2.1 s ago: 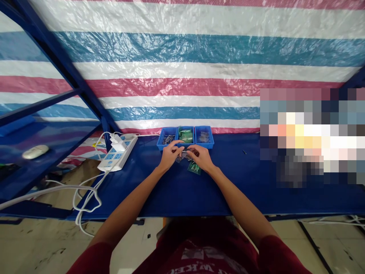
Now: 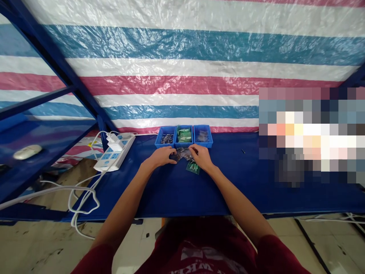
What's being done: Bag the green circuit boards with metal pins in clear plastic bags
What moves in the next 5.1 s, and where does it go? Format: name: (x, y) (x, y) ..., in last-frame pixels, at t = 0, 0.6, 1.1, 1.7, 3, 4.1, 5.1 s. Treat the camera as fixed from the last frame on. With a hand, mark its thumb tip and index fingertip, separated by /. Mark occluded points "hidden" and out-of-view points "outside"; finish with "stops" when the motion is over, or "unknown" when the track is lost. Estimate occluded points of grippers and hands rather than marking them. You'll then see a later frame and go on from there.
thin metal pin: hidden hidden hidden hidden (185, 149) (186, 145) (186, 142)
left hand: (176, 162)/(175, 156) (178, 153)/(178, 150) (181, 153)/(180, 151) (182, 151)/(182, 152) (181, 149)/(181, 150) (181, 144)/(183, 144) (182, 140)/(185, 141)

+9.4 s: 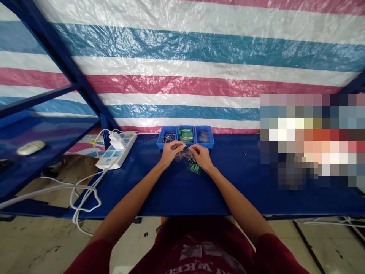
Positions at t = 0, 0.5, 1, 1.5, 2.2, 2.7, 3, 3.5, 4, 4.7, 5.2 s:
thin metal pin: (187, 148) (190, 146) (188, 147) (185, 151) (188, 146) (185, 148) (189, 146) (185, 150) (180, 145) hidden hidden
left hand: (185, 146)/(184, 146) (186, 148)/(187, 148) (185, 147)/(185, 146) (185, 146)/(184, 144) (184, 145)/(184, 145) (183, 143)/(183, 145) (186, 147)/(186, 148) (186, 148)/(186, 145) (180, 142)/(179, 147) (180, 151)/(179, 148) (179, 153)/(179, 153)

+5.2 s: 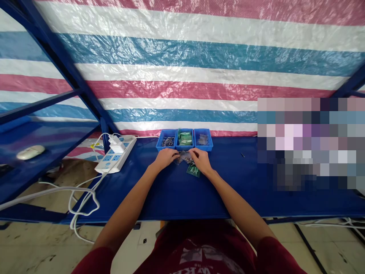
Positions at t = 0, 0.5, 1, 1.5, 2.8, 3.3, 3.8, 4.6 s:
left hand: (179, 156)/(178, 156) (178, 152)/(178, 154) (183, 150)/(182, 148) (186, 153)/(183, 156) (185, 151)/(183, 151) (184, 150)/(183, 146) (183, 147)/(182, 152) (185, 151)/(183, 154)

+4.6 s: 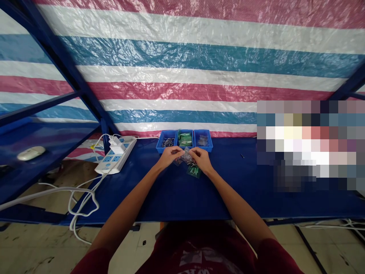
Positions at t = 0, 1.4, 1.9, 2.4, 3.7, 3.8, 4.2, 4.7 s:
green circuit board packet: (194, 171) (187, 166) (185, 156) (186, 153) (184, 153) (185, 153) (188, 154) (185, 152)
left hand: (185, 152)/(183, 155) (183, 165)/(185, 167) (181, 155)/(183, 157) (184, 152)/(183, 151) (183, 150)/(177, 146) (183, 150)/(179, 145) (187, 155)/(185, 154) (185, 152)/(183, 152)
right hand: (189, 151)/(189, 155) (194, 149)/(193, 152) (185, 158)/(184, 157) (189, 153)/(188, 156) (192, 155)/(186, 146) (192, 155)/(185, 150) (192, 153)/(188, 152) (188, 153)/(189, 155)

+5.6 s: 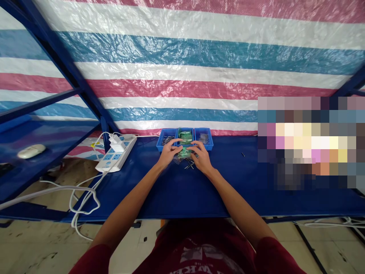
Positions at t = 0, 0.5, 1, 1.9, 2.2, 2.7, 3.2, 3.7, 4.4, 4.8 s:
green circuit board packet: (184, 151) (186, 153) (186, 151) (186, 151) (185, 148) (186, 149) (180, 136) (188, 136) stops
left hand: (184, 147)/(183, 141) (185, 153)/(185, 152) (184, 151)/(183, 152) (185, 150)/(183, 152) (182, 147)/(180, 150) (183, 149)/(182, 148) (175, 137)/(174, 136) (186, 137)/(186, 138) (188, 169)/(184, 166) (186, 165)/(183, 165)
right hand: (191, 152)/(186, 150) (190, 150)/(188, 149) (189, 151)/(189, 154) (190, 151)/(189, 153) (192, 148)/(189, 147) (191, 149)/(191, 152) (198, 145)/(195, 148) (198, 145)/(194, 148) (193, 170)/(196, 169) (196, 166)/(194, 165)

